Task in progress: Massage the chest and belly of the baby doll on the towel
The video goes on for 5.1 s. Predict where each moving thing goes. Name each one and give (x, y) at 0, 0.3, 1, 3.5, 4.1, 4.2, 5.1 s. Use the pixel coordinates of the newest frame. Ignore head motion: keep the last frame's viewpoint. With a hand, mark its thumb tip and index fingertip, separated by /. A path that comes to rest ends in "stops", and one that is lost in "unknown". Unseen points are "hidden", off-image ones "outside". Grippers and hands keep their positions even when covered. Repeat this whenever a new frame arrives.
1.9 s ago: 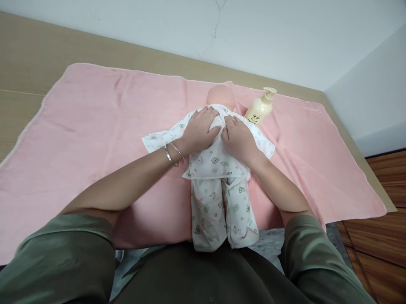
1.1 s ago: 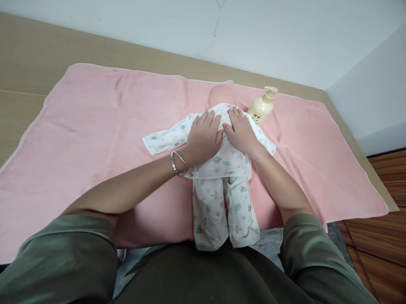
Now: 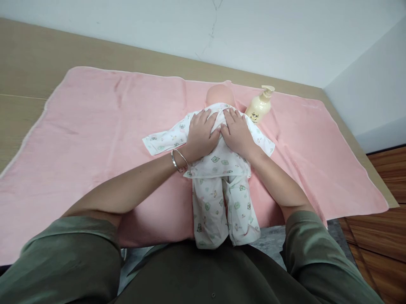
right hand: (224, 125)/(223, 111) (222, 127)/(223, 113) (227, 122)/(221, 107) (221, 127)/(215, 100) (223, 120)/(228, 108) (222, 122)/(227, 111) (224, 122)/(225, 113)

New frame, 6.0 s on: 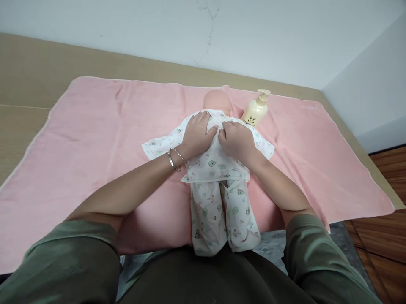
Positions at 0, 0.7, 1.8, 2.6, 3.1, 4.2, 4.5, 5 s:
right hand: (222, 128)/(222, 132) (221, 127)/(224, 114) (218, 130)/(221, 115) (221, 128)/(221, 117) (220, 131)/(220, 121) (220, 131)/(221, 120) (219, 127)/(223, 114) (220, 127)/(223, 113)

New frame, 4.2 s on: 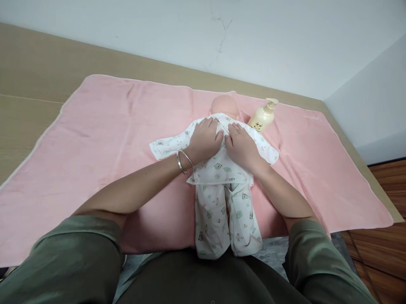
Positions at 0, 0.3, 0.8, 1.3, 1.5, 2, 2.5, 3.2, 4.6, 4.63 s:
left hand: (221, 132)/(220, 123) (222, 133)/(220, 122) (222, 133)/(220, 122) (225, 137)/(224, 124) (224, 138)/(224, 124) (226, 141)/(226, 126) (224, 139)/(224, 126) (223, 138)/(224, 126) (221, 134)/(220, 122) (221, 134)/(220, 122)

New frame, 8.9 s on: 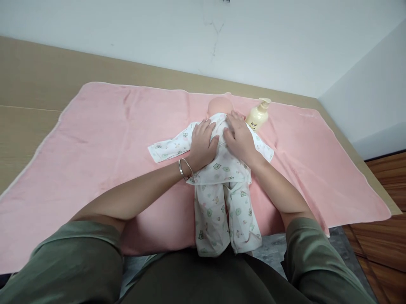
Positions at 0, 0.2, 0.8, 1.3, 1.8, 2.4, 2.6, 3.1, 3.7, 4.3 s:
right hand: (225, 131)/(223, 116) (223, 132)/(221, 119) (226, 132)/(221, 117) (222, 136)/(217, 123) stops

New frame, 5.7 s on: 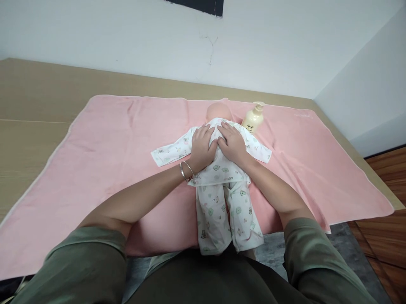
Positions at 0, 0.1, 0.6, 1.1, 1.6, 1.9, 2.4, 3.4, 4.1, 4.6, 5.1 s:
left hand: (214, 140)/(216, 129) (215, 140)/(216, 129) (215, 139)/(217, 128) (215, 139)/(216, 129) (215, 139)/(217, 128) (215, 139)/(217, 128) (222, 131)/(225, 125) (217, 99)/(238, 106) unknown
right hand: (219, 139)/(215, 127) (220, 138)/(215, 127) (219, 138)/(215, 127) (220, 138)/(216, 127) (220, 138)/(216, 126) (221, 137)/(217, 127) (235, 123)/(231, 109) (219, 128)/(225, 100) unknown

